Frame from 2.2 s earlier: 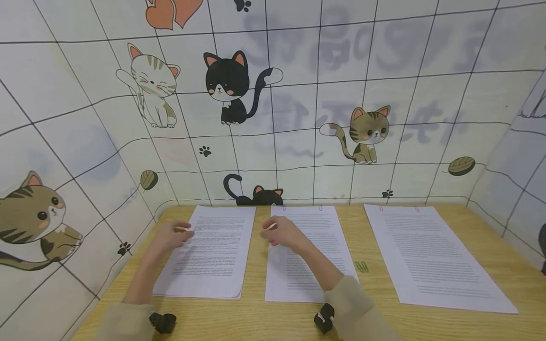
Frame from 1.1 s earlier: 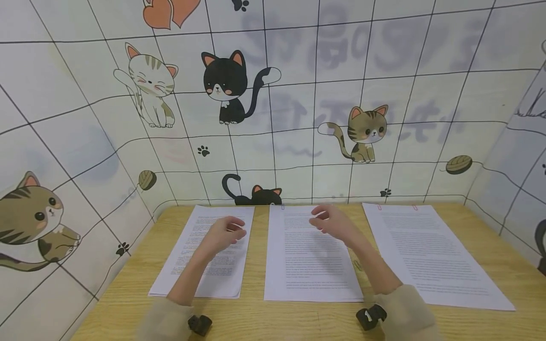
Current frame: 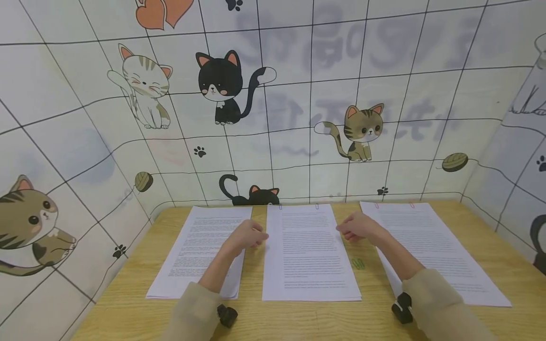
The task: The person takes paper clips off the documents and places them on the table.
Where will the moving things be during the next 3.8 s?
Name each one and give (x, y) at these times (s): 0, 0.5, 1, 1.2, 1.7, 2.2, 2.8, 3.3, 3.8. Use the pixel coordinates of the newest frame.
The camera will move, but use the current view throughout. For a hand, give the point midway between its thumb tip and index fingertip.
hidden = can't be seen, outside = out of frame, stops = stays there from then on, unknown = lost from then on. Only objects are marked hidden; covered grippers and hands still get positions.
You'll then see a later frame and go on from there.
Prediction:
white printed document: (305, 250) (305, 250) (306, 251) (306, 250) (310, 248) (308, 240) (300, 241) (297, 242) (296, 243)
blue paper clip: (317, 207) (316, 206) (318, 204) (318, 204) (314, 191) (320, 180) (317, 175) (314, 174) (322, 177)
blue paper clip: (281, 207) (279, 208) (282, 209) (281, 209) (278, 204) (276, 184) (268, 178) stops
left hand: (268, 237) (269, 238) (271, 238) (272, 239) (274, 238) (273, 229) (263, 231) stops
right hand: (343, 232) (340, 232) (338, 230) (338, 229) (337, 220) (343, 217) (338, 222) stops

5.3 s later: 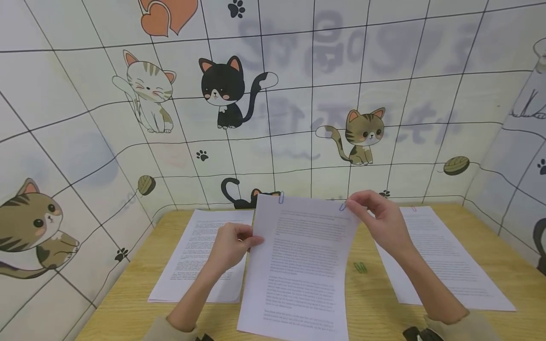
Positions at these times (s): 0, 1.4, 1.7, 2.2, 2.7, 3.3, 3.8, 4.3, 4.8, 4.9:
blue paper clip: (344, 206) (358, 207) (361, 214) (363, 237) (370, 254) (371, 265) stops
blue paper clip: (282, 198) (264, 187) (264, 186) (264, 185) (264, 185) (265, 186) (266, 187) (267, 187) (271, 190) (272, 190)
right hand: (353, 204) (365, 206) (367, 213) (367, 235) (371, 251) (374, 263) (374, 261) (370, 241) (359, 220) (356, 216)

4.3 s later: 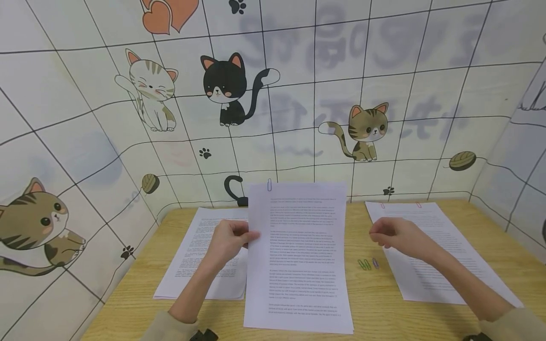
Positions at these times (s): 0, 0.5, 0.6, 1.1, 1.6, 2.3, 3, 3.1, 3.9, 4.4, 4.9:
blue paper clip: (270, 185) (274, 188) (275, 188) (279, 190) (285, 194) (287, 195) (288, 198) (288, 198) (300, 188) (310, 195) (328, 207)
right hand: (374, 238) (362, 217) (360, 213) (345, 200) (325, 192) (296, 190) (293, 193) (294, 193) (306, 185) (317, 193) (335, 205)

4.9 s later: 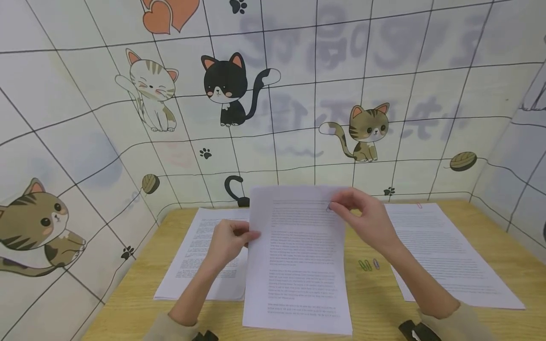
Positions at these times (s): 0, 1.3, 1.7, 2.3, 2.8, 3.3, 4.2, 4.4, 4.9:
white printed document: (297, 257) (296, 254) (296, 254) (296, 253) (296, 253) (296, 253) (297, 254) (299, 252) (300, 246)
blue paper clip: (329, 207) (361, 258) (366, 268) (368, 278) stops
right hand: (336, 205) (365, 256) (368, 267) (372, 275) (373, 264) (370, 243) (349, 218) (344, 223) (342, 235)

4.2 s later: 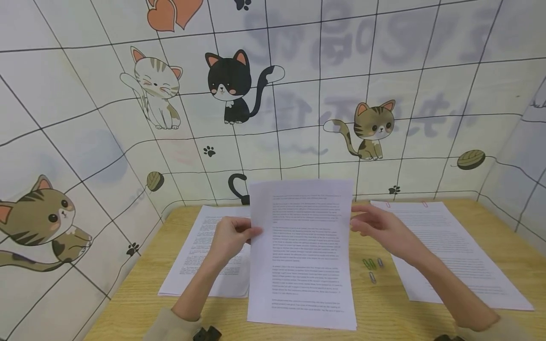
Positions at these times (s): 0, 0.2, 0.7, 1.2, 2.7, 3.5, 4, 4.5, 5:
white printed document: (301, 252) (303, 250) (304, 244) (311, 237) (306, 237) (302, 250) (304, 250) stops
right hand: (353, 217) (348, 221) (346, 234) (353, 226) (344, 225) (341, 237) (343, 240) (346, 239) (355, 229)

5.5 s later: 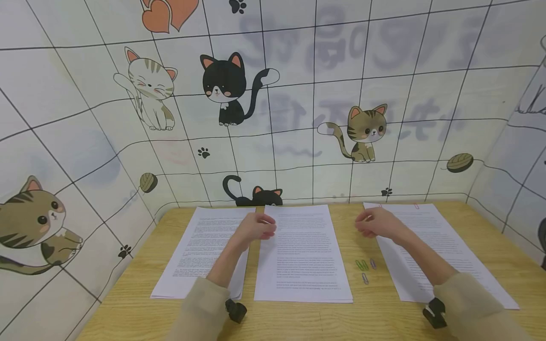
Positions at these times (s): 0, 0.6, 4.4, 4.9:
left hand: (279, 226) (303, 230) (384, 243) (389, 240)
right hand: (359, 226) (385, 226) unknown

